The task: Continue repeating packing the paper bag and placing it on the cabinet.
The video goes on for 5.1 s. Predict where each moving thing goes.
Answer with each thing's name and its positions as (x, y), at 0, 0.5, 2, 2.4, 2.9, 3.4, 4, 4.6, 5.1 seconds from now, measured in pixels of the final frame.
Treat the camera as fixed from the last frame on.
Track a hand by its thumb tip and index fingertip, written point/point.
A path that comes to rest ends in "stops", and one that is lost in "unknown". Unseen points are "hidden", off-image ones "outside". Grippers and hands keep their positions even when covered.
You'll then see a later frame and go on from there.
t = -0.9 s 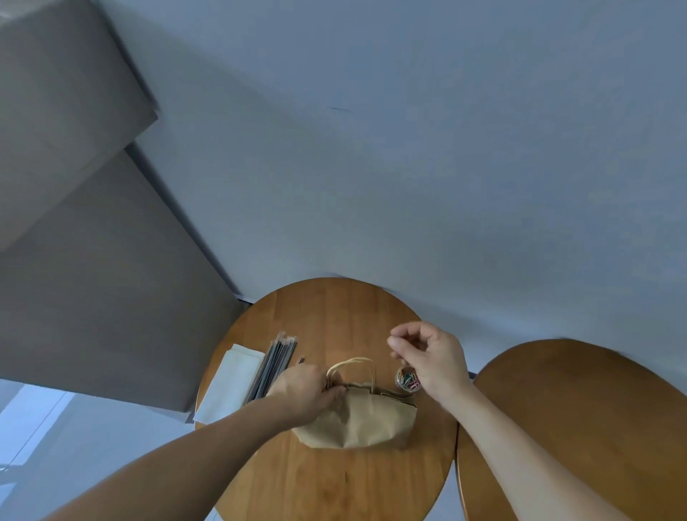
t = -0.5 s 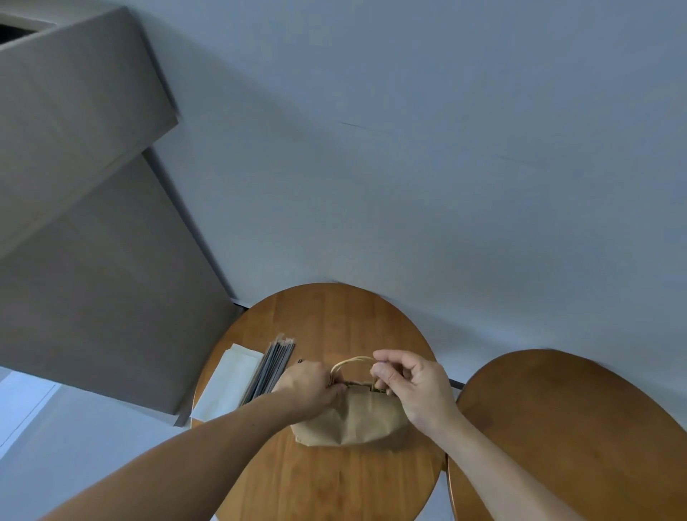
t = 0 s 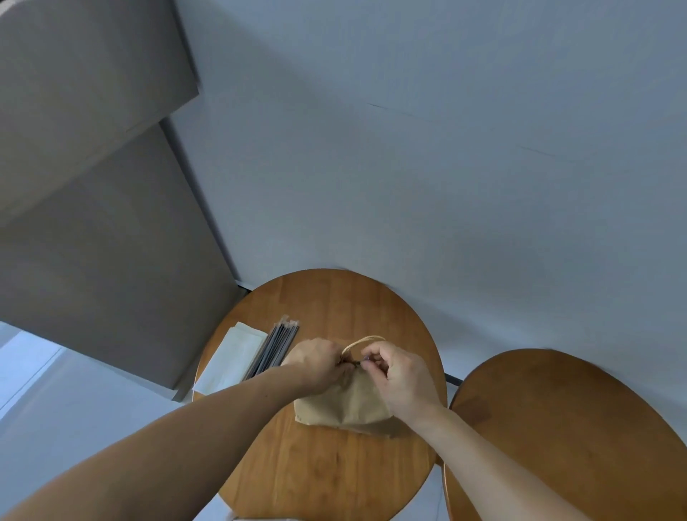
brown paper bag with handles: (349, 403) (351, 399) (354, 399) (352, 399) (356, 401) (356, 380) (185, 311) hidden outside
blue paper clip: (360, 364) hidden hidden hidden (363, 378) (367, 343) (194, 198) hidden hidden
left hand: (349, 360)/(335, 374) (359, 365)/(351, 363) (355, 363)/(354, 366) (354, 362)/(355, 364) (304, 396)/(306, 377) (302, 359)/(308, 365) (40, 248)/(67, 275) unknown
right hand: (364, 362)/(362, 354) (371, 351)/(365, 345) (365, 364)/(369, 365) (362, 364)/(361, 362) (391, 405)/(399, 388) (404, 368)/(409, 377) (301, 236)/(299, 241) unknown

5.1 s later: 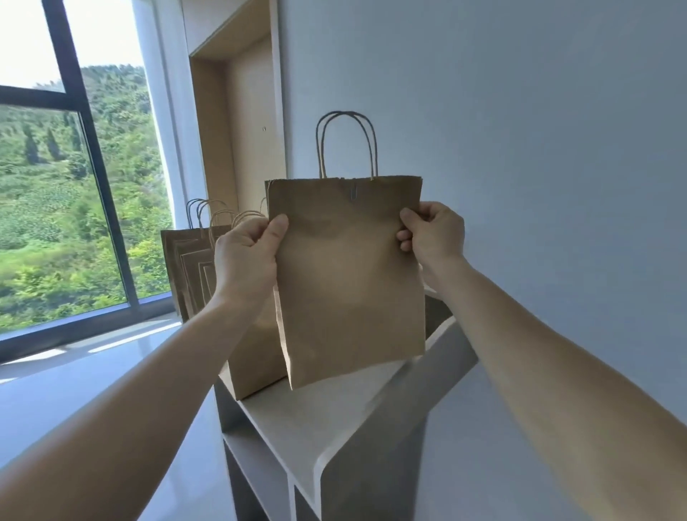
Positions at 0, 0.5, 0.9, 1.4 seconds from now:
brown paper bag with handles: (348, 277) (348, 310) (363, 305) (368, 309)
blue paper clip: (352, 190) (348, 254) (361, 250) (372, 254)
left hand: (283, 217)/(286, 238) (316, 281)/(306, 298) (335, 275)/(322, 290) (344, 277)/(331, 288)
right hand: (406, 210)/(407, 209) (388, 256)/(382, 261) (395, 253)/(389, 256) (405, 259)/(397, 261)

